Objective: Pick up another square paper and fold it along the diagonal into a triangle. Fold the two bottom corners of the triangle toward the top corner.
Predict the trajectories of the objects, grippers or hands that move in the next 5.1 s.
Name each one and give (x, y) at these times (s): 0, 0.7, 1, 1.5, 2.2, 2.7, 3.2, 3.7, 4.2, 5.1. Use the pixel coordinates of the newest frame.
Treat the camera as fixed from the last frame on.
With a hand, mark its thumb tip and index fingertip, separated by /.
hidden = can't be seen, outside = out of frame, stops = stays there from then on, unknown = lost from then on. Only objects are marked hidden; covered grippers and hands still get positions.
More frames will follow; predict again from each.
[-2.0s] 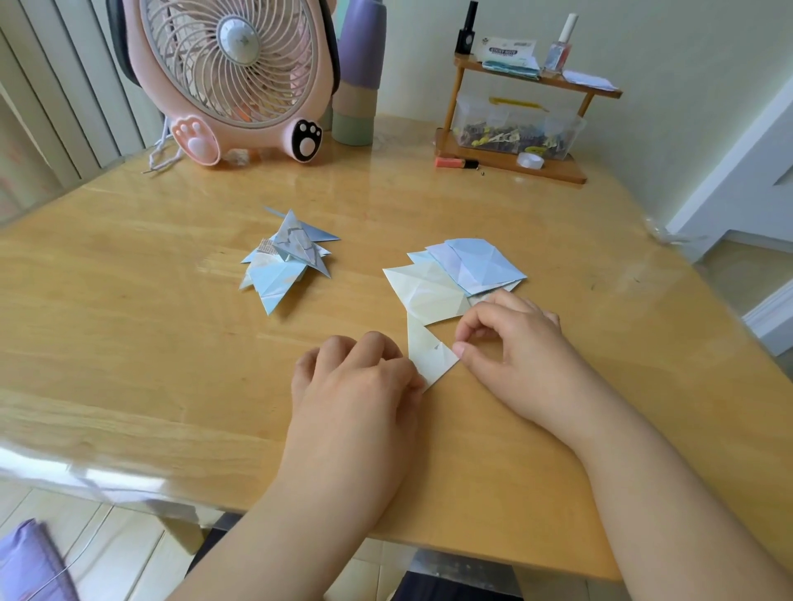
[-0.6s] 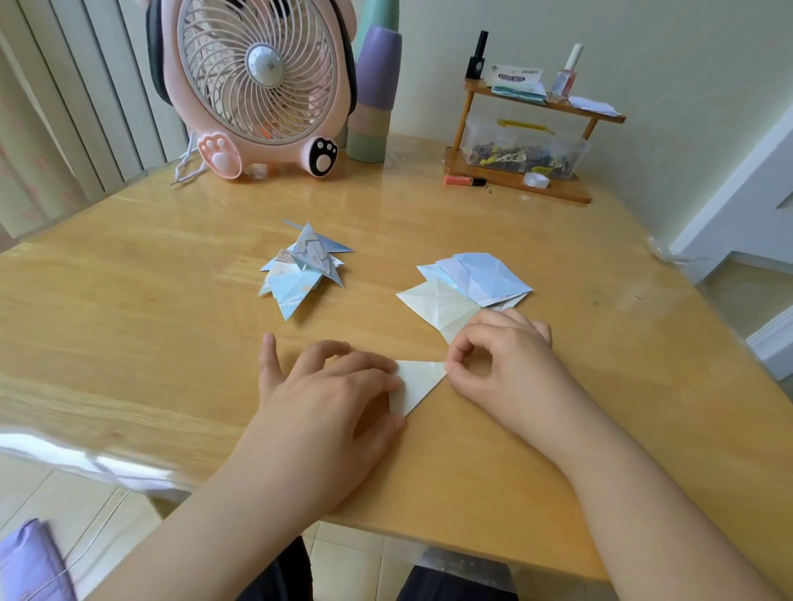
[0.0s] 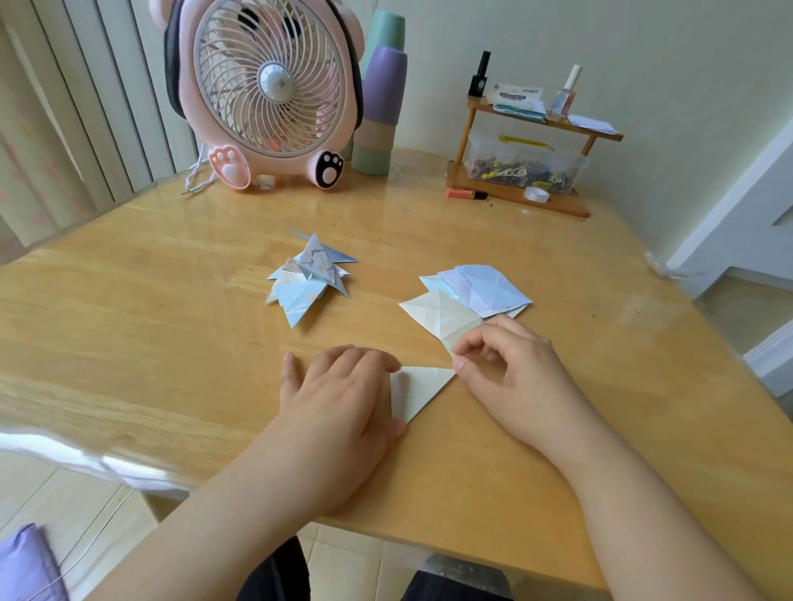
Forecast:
cream folded paper triangle: (415, 387) (336, 272) (349, 297) (335, 277) stops
cream square origami paper: (440, 316) (442, 317) (429, 312) (433, 327) (434, 282) (439, 319) (460, 266) (465, 267) (447, 280) (471, 317)
left hand: (406, 400)/(404, 349) (321, 272)/(325, 246) (363, 295)/(370, 265) (411, 327)/(441, 321) (428, 314)/(415, 296) (416, 323)/(403, 316) (429, 308)/(429, 270) (417, 302)/(424, 291) (417, 296)/(411, 304) (429, 308)/(425, 301)
right hand: (449, 363)/(450, 366) (440, 334)/(453, 293) (443, 317)/(441, 322) (436, 336)/(421, 325) (474, 308)/(468, 270) (466, 323)/(460, 292) (459, 315)/(443, 273) (475, 294)/(464, 296) (460, 290)/(469, 308) (457, 295)/(472, 327)

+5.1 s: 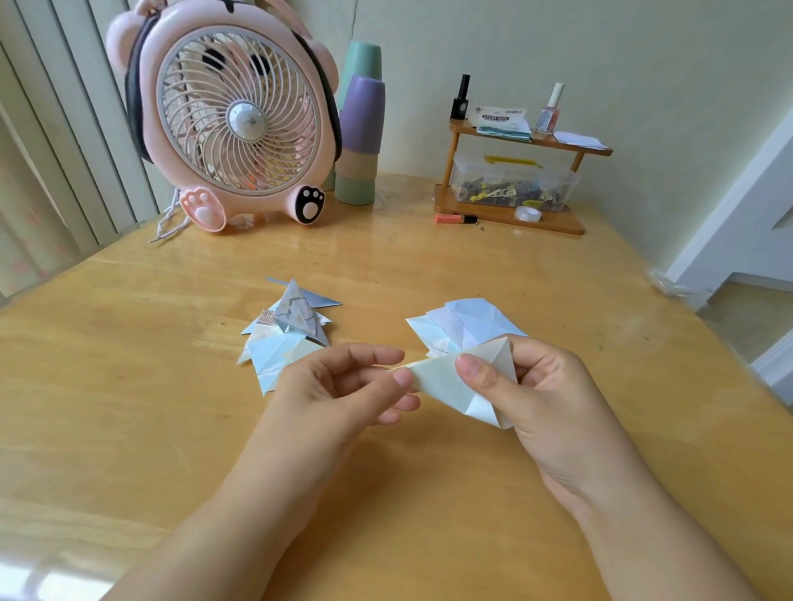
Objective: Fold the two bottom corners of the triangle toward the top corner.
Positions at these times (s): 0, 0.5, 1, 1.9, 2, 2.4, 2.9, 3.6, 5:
cream square origami paper: (465, 384) (460, 385) (455, 381) (458, 377) (458, 378) (445, 389) (448, 397) (446, 383) (439, 429)
left hand: (414, 379)/(411, 362) (411, 377)/(418, 379) (407, 376)/(414, 382) (402, 380)/(409, 380) (418, 379)/(405, 382) (392, 383)/(375, 377) (423, 396)/(434, 376) (411, 389)/(417, 380) unknown
right hand: (446, 359)/(467, 393) (441, 358)/(449, 388) (455, 356)/(462, 395) (460, 348)/(463, 375) (467, 352)/(464, 373) (431, 362)/(466, 408) (439, 372)/(431, 386) (435, 380)/(432, 387) (435, 418)/(451, 423)

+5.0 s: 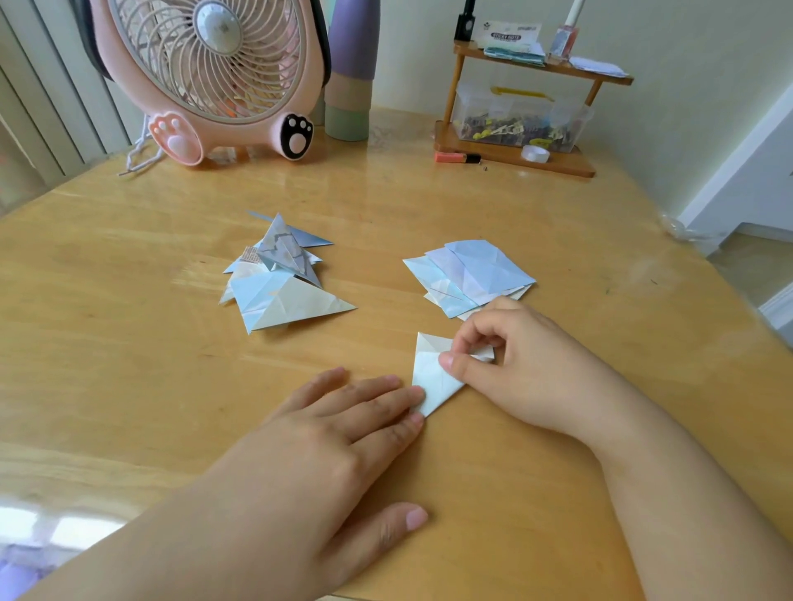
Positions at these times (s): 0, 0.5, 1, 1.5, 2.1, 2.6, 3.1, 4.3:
right hand: (434, 358)/(450, 363) (431, 356)/(449, 369) (413, 350)/(446, 361) (411, 352)/(442, 351) (427, 401)/(437, 408) (483, 361)/(491, 373) (424, 402)/(433, 412) (477, 372)/(477, 364)

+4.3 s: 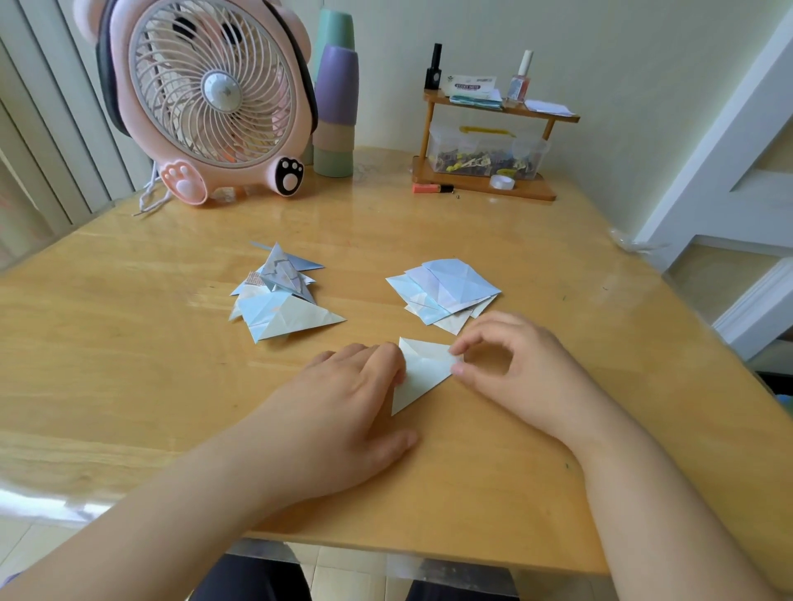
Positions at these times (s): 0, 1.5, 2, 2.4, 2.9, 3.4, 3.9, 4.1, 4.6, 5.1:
cream square origami paper: (421, 369) (397, 375) (392, 365) (393, 371) (398, 374) (385, 370) (381, 369) (389, 372) (402, 375) (409, 372)
left hand: (425, 435)/(403, 389) (380, 389)/(370, 397) (390, 359)/(359, 383) (392, 365)/(377, 341) (383, 360)/(395, 346) (379, 363)/(395, 349) (350, 353)/(396, 343) (352, 355)/(397, 344) (375, 361)/(391, 346) (388, 354)/(412, 334)
right hand: (450, 366)/(449, 359) (424, 383)/(429, 386) (414, 375)/(440, 387) (414, 376)/(438, 383) (438, 375)/(448, 388) (383, 380)/(397, 393) (376, 378)/(389, 395) (395, 381)/(409, 394) (443, 379)/(455, 391) (443, 368)/(426, 361)

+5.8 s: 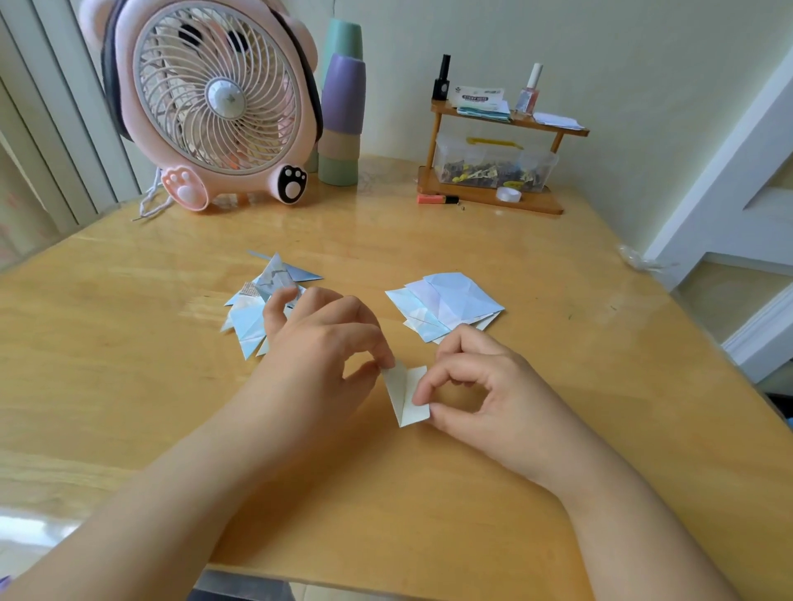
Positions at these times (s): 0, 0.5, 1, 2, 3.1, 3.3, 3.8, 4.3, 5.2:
cream square origami paper: (406, 394) (377, 398) (385, 389) stops
left hand: (371, 374)/(387, 373) (354, 453)/(388, 447) (349, 455)/(385, 446) (353, 482)/(376, 445) (362, 485)/(382, 463) (362, 488)/(363, 481) (355, 487)/(370, 447) (366, 493)/(374, 450) (360, 487)/(377, 448)
right hand: (422, 411)/(412, 411) (392, 441)/(384, 443) (390, 440)/(384, 439) (390, 423)/(402, 434) (390, 425)/(403, 437) (387, 426)/(403, 437) (388, 423)/(402, 436) (391, 423)/(401, 436) (384, 436)/(400, 430)

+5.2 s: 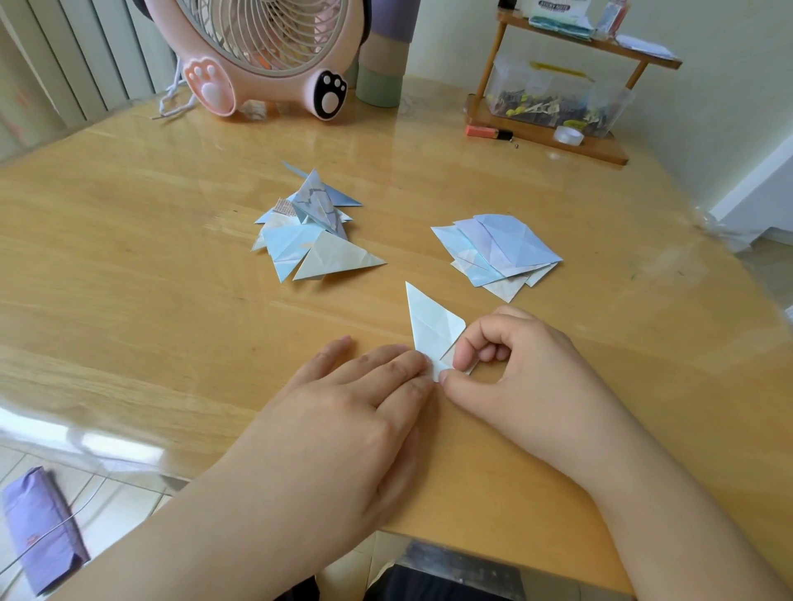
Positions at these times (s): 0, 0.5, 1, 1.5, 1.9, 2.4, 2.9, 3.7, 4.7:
cream square origami paper: (434, 331) (434, 332) (441, 340) (433, 329) (458, 352) (455, 347) (450, 344) (459, 348) (462, 345)
left hand: (406, 430)/(420, 392) (402, 434)/(420, 394) (405, 432)/(422, 402) (419, 412)/(435, 389) (405, 427)/(425, 396) (401, 422)/(417, 401) (398, 426)/(415, 399) (416, 410)/(421, 401) (431, 334)/(439, 317)
right hand: (432, 381)/(451, 376) (440, 378)/(459, 372) (475, 374)/(475, 361) (447, 352)/(436, 370) (424, 357)/(434, 358) (438, 353)/(452, 336) (444, 364)/(455, 369) (496, 323)/(480, 339) (513, 302)/(493, 277)

